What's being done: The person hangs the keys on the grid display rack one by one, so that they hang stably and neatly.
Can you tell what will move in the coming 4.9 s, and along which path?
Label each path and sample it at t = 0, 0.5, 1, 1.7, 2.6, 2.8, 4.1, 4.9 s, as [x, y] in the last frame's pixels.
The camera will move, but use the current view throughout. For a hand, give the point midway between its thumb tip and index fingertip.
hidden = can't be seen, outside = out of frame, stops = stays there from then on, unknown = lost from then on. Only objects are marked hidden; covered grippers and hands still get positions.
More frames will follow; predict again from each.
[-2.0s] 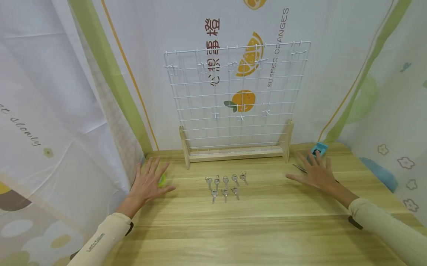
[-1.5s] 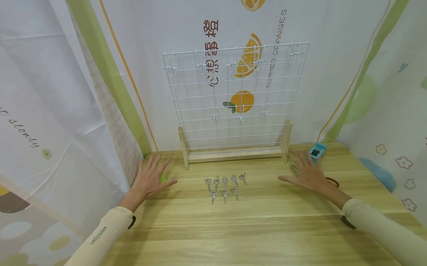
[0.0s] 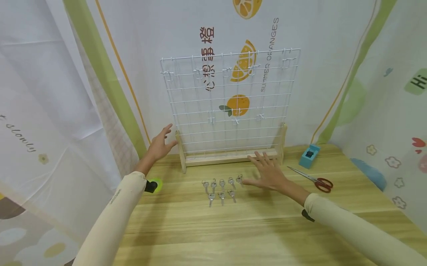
silver key with ring: [206, 186] [206, 186] [206, 186] [206, 186] [206, 186] [205, 184] [203, 176] [192, 152]
right hand: [247, 169] [237, 169] [227, 170] [213, 173] [205, 180] [203, 180] [201, 173] [191, 147]

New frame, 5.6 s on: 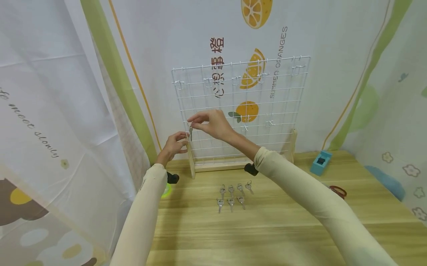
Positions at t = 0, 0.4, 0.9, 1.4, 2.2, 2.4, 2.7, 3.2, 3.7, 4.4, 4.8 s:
silver key with ring: [191, 132] [184, 117] [177, 103] [175, 94] [178, 92] [181, 89] stops
right hand: [189, 123] [182, 109] [174, 93] [172, 83] [177, 87] [180, 91] [185, 100] [198, 117] [213, 140] [220, 160] [222, 168]

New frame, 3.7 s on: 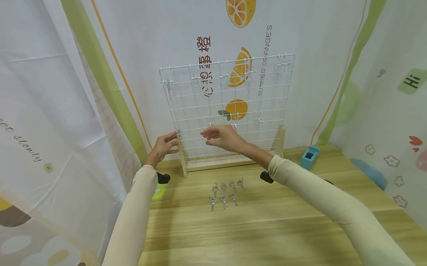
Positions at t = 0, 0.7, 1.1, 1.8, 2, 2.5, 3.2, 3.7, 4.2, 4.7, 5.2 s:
silver key with ring: [215, 189] [215, 189] [215, 189] [215, 189] [215, 189] [214, 189] [217, 183] [216, 168] [210, 150] [203, 133] [199, 116]
right hand: [203, 139] [211, 159] [213, 166] [216, 177] [216, 181] [215, 185] [215, 178] [214, 164] [209, 144] [202, 125] [198, 106]

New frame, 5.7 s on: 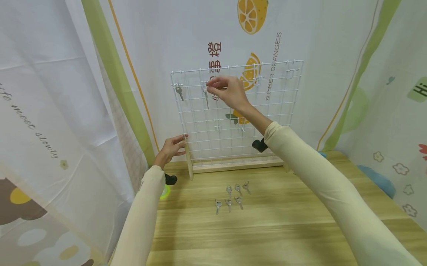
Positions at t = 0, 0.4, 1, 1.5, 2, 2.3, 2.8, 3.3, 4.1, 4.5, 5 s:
right hand: [207, 87] [207, 80] [207, 82] [209, 86] [213, 97] [216, 108] [223, 133] [227, 160] [231, 177] [230, 182] [228, 188]

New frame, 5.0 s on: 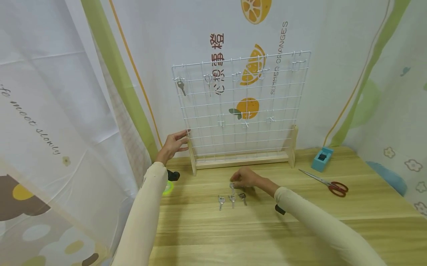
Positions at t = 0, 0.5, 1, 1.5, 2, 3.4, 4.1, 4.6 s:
silver key with ring: [232, 187] [233, 187] [233, 187] [236, 177] [239, 162] [240, 107] [239, 85] [239, 85]
right hand: [232, 185] [233, 184] [233, 182] [236, 172] [237, 158] [239, 98] [240, 73] [239, 74]

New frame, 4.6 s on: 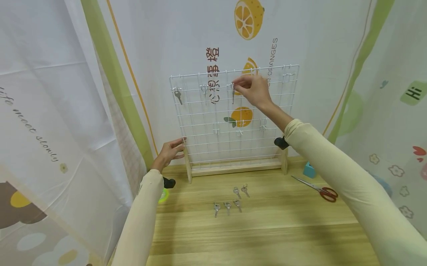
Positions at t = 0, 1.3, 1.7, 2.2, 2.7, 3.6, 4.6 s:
right hand: [234, 84] [240, 120] [240, 142] [239, 164] [239, 176] [235, 188] [236, 189]

